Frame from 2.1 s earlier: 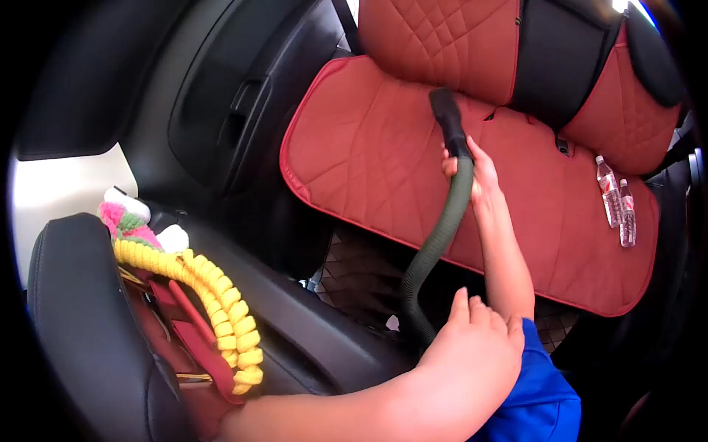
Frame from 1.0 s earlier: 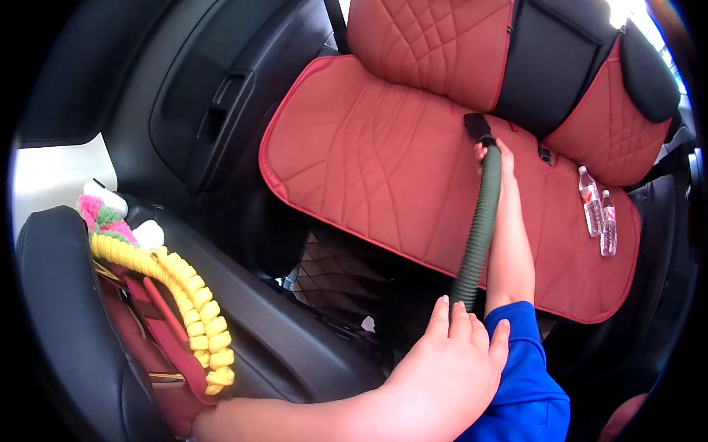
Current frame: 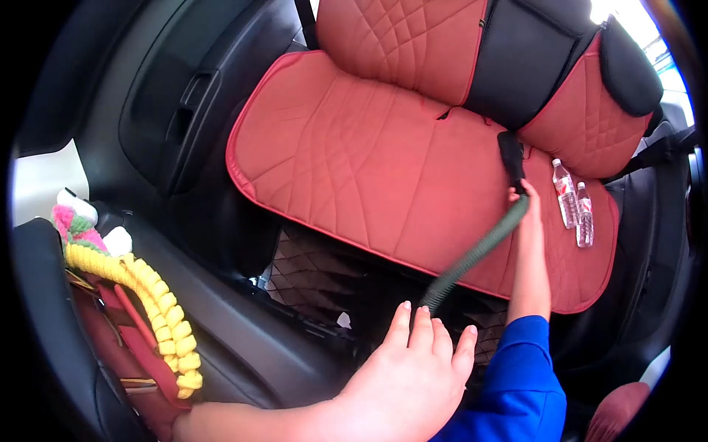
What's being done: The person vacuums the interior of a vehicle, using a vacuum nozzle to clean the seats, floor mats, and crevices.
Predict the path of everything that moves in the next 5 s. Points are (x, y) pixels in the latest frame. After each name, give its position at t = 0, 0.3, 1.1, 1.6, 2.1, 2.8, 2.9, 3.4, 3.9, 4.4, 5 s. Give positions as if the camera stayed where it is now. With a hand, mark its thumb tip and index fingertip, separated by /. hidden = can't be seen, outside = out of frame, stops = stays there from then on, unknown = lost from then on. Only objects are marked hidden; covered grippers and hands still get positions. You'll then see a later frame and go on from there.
green vacuum hose with black nozzle: (517, 210) (431, 172) (428, 211) (508, 271) (523, 265) (470, 208) (467, 204) (493, 262) (492, 244) (574, 299) (358, 247)
right hand: (511, 168)/(513, 167) (439, 136)/(450, 134) (450, 178)/(460, 174) (483, 218)/(487, 218) (536, 245)/(524, 243) (446, 164)/(453, 149) (441, 160)/(452, 133) (458, 236)/(455, 211) (450, 204)/(449, 171) (559, 268)/(561, 244) (326, 195)/(322, 169)

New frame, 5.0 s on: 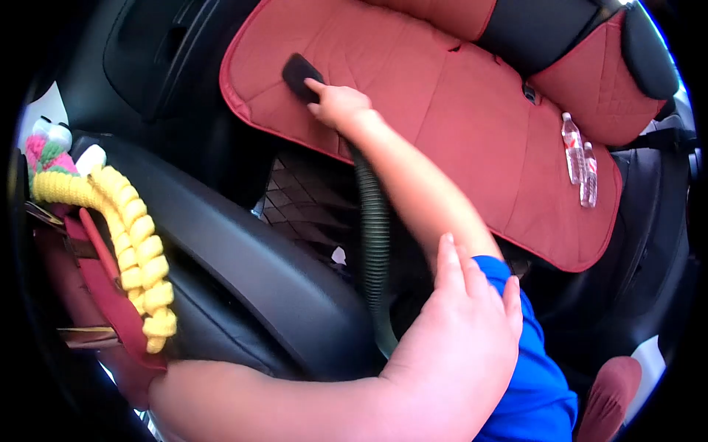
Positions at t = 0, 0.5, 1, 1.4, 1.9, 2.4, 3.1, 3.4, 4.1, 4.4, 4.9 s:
green vacuum hose with black nozzle: (363, 166) (590, 267) (345, 116) (483, 209) (575, 217) (586, 284) (509, 211) (558, 245) (535, 198) stops
left hand: (483, 333)/(501, 273) (481, 342)/(506, 278) (482, 343)/(511, 279) (481, 347)/(507, 287) (459, 333)/(497, 288) (468, 335)/(511, 284) (488, 354)/(504, 302) (488, 362)/(514, 306) (478, 364)/(517, 296) (491, 360)/(511, 299) (483, 346)/(491, 294)
right hand: (331, 107)/(328, 82) (575, 232)/(574, 212) (342, 130)/(327, 98) (504, 222)/(492, 190) (518, 156)/(513, 120) (572, 245)/(574, 226) (459, 147)/(465, 117) (553, 213)/(562, 193) (518, 146)/(531, 132) (576, 160)/(583, 161) (563, 148)/(569, 150)

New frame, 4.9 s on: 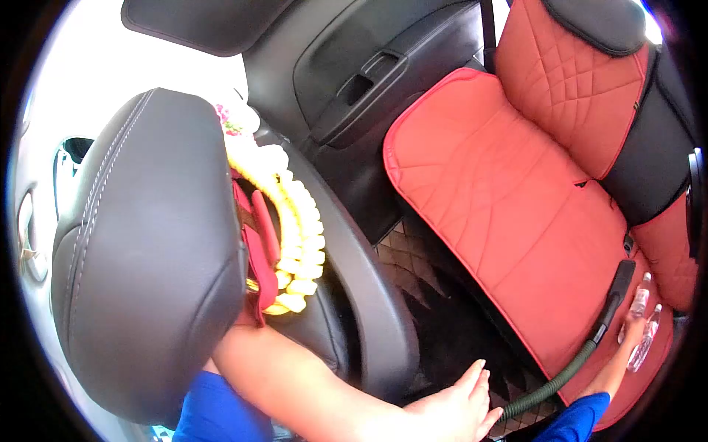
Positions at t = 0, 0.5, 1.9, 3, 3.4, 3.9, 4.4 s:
green vacuum hose with black nozzle: (589, 348) (589, 348) (589, 348) (589, 348) (589, 348) (589, 348) (593, 333)
clear plastic water bottle: (638, 304) (454, 52) (365, 80) stops
left hand: (472, 435)/(503, 403) (527, 426)/(544, 394) (484, 428)/(516, 392) (460, 417)/(511, 389) (465, 415)/(516, 385) (460, 422)/(511, 390) (462, 425)/(508, 391)
right hand: (638, 307)/(642, 310) (396, 74)/(415, 55) (475, 168)/(487, 138) unknown

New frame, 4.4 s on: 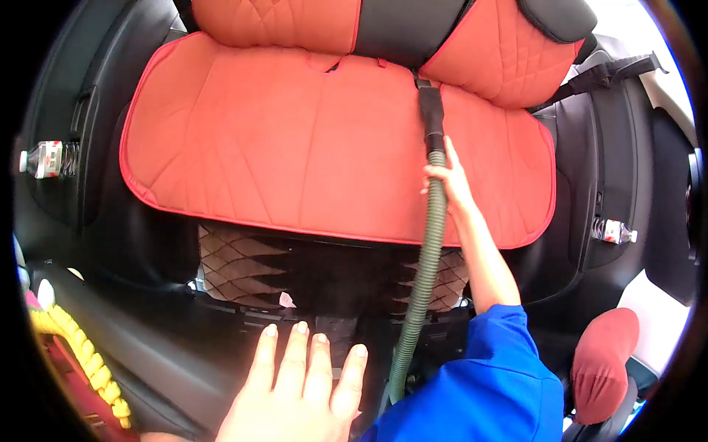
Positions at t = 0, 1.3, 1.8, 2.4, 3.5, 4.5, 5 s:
green vacuum hose with black nozzle: (437, 188) (530, 181) (451, 159) (521, 206) (525, 215) (452, 153) (360, 139)
left hand: (345, 408)/(353, 349) (297, 272)/(313, 213) (326, 333)/(347, 267) (324, 347)/(346, 284) (355, 372)/(361, 306) (331, 366)/(342, 308) (334, 382)/(351, 322)
right hand: (431, 164)/(450, 135) (527, 145)/(534, 138) (444, 123)/(453, 110) (519, 159)/(534, 144) (526, 167)/(516, 161) (452, 111)/(465, 105) (346, 97)/(363, 79)

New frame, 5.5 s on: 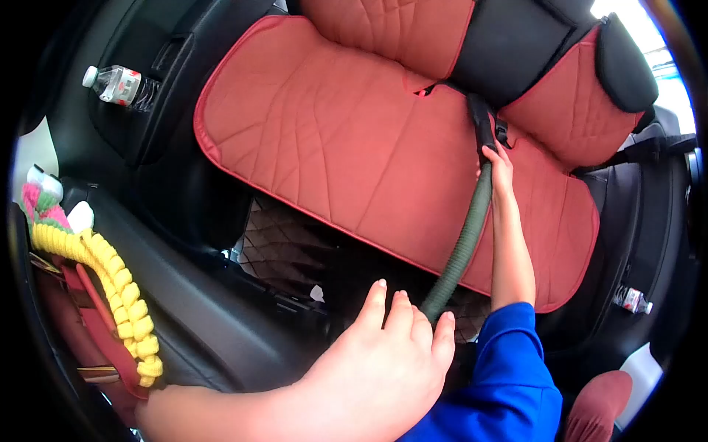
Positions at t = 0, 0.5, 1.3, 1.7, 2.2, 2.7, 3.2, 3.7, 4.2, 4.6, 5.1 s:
green vacuum hose with black nozzle: (483, 186) (490, 292) (534, 258) (534, 256) (518, 235) (477, 213) (542, 240) (454, 216) (533, 267) (521, 282) (484, 248)
left hand: (417, 366)/(445, 316) (427, 361)/(446, 310) (421, 355)/(442, 303) (417, 356)/(442, 303) (422, 349)/(440, 303) (419, 354)/(438, 305) (416, 350)/(439, 304) (416, 348)/(441, 306) (414, 348)/(440, 308) (414, 355)/(440, 315) (426, 358)/(451, 312)
right hand: (484, 150)/(497, 140) (522, 270)/(530, 279) (547, 219)/(554, 214) (540, 217)/(547, 202) (525, 195)/(532, 191) (472, 175)/(489, 156) (546, 200)/(550, 194) (450, 163)/(464, 141) (552, 231)/(573, 228) (554, 252)/(565, 256) (519, 219)/(527, 211)

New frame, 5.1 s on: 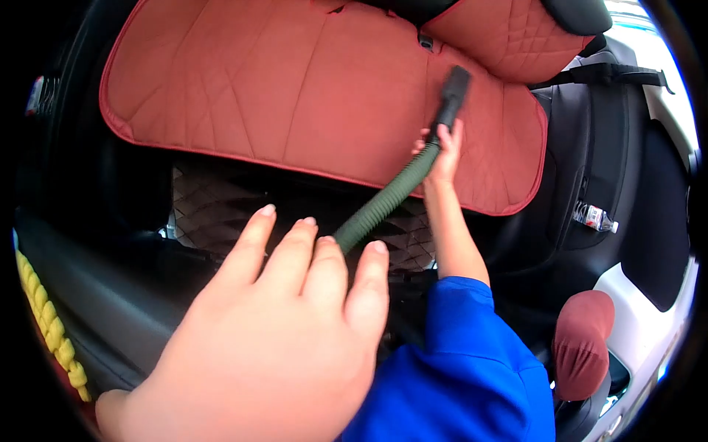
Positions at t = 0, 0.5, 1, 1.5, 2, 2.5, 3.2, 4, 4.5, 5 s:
green vacuum hose with black nozzle: (423, 164) (425, 173) (451, 192) (368, 179) (458, 207) (457, 214) (445, 171) (443, 162) (418, 163) (370, 173)
right hand: (458, 129)/(467, 122) (449, 138)/(446, 137) (498, 182)/(497, 178) (392, 145)/(388, 144) (501, 196)/(487, 190) (486, 193)/(497, 197) (478, 144)/(471, 146) (457, 104)/(435, 106) (436, 122)/(417, 124) (361, 110)/(365, 117)

